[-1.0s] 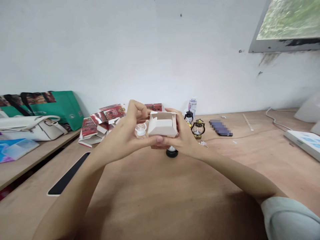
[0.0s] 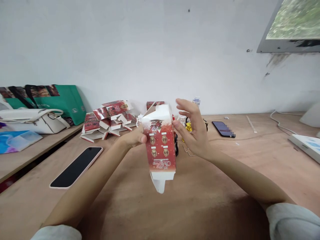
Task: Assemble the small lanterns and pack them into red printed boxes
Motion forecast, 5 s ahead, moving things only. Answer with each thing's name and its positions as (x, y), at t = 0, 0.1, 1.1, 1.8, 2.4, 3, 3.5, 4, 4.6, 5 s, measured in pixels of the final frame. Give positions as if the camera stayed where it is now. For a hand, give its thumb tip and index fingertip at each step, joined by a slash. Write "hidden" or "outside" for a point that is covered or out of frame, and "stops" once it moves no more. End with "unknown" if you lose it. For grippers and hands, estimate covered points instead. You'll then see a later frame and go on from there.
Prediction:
red printed box: (161, 145) (163, 135) (161, 142) (159, 133) (163, 135) (167, 134) (168, 137) (172, 136) (160, 133) (158, 137)
left hand: (150, 136)/(167, 122) (158, 132)/(165, 111) (151, 146)/(161, 121) (154, 120)/(153, 118) (165, 140)/(168, 109) (169, 141)/(167, 103) (168, 141)/(171, 109) (176, 143)/(172, 113) (161, 144)/(164, 123) (162, 149)/(161, 121)
right hand: (175, 124)/(175, 101) (172, 129)/(164, 114) (165, 162)/(165, 137) (164, 139)/(173, 123) (167, 133)/(168, 118) (169, 130)/(170, 118) (169, 132)/(171, 124) (182, 120)/(180, 117) (172, 131)/(172, 123) (170, 135)/(172, 130)

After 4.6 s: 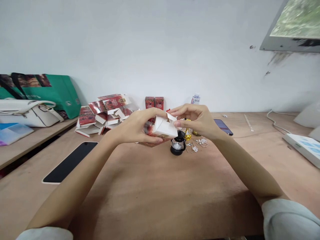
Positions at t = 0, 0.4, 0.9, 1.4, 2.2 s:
red printed box: (160, 129) (158, 133) (158, 134) (161, 134) (133, 98)
left hand: (161, 140)/(164, 119) (162, 145)/(162, 116) (162, 147)/(165, 116) (162, 149)/(167, 117) (120, 86)/(112, 87)
right hand: (174, 127)/(173, 119) (171, 131)/(172, 126) (171, 129)/(171, 125) (167, 136)/(166, 121) (174, 118)/(171, 119)

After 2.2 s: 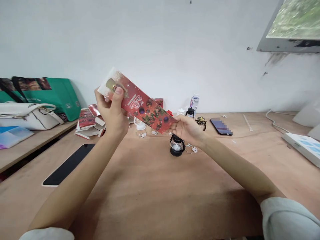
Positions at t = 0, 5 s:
red printed box: (133, 100) (163, 151)
left hand: (120, 88)/(112, 89) (162, 162)/(158, 161)
right hand: (173, 119)/(170, 120) (182, 142)/(183, 154)

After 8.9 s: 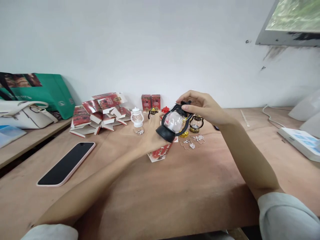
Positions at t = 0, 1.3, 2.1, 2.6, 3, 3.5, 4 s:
black lantern: (174, 123) (173, 122) (169, 125) (166, 129) (166, 130) (166, 131) hidden
right hand: (182, 107)/(179, 105) (177, 108)/(177, 112) (170, 124)/(165, 114) (167, 130)/(161, 125) (168, 131)/(166, 128) (174, 122)/(171, 105) (176, 124)/(166, 115)

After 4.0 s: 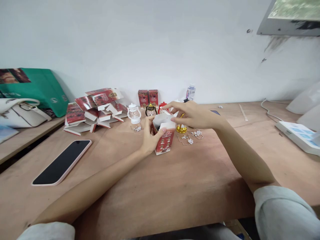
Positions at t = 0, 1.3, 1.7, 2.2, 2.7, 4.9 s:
left hand: (165, 127)/(158, 119) (171, 136)/(157, 118) (173, 140)/(162, 125) (170, 140)/(162, 126) (173, 139)/(167, 127) (173, 151)/(176, 145)
right hand: (173, 120)/(163, 110) (160, 126)/(159, 122) (162, 127)/(164, 127) (161, 134)/(159, 127) (167, 129)/(167, 116) unknown

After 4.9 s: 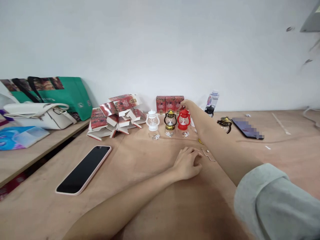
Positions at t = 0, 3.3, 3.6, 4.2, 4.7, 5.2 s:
shiny gold lantern: hidden (203, 134) (178, 153) (182, 154) (186, 158) (186, 157)
small wired LED component: (219, 156) (219, 156) (219, 156) (210, 153) (210, 151) (213, 149)
left hand: (199, 166)/(202, 159) (192, 147)/(178, 120) (194, 166)/(186, 153) (193, 166)/(188, 150) (192, 171)/(191, 153) (192, 170)/(190, 151)

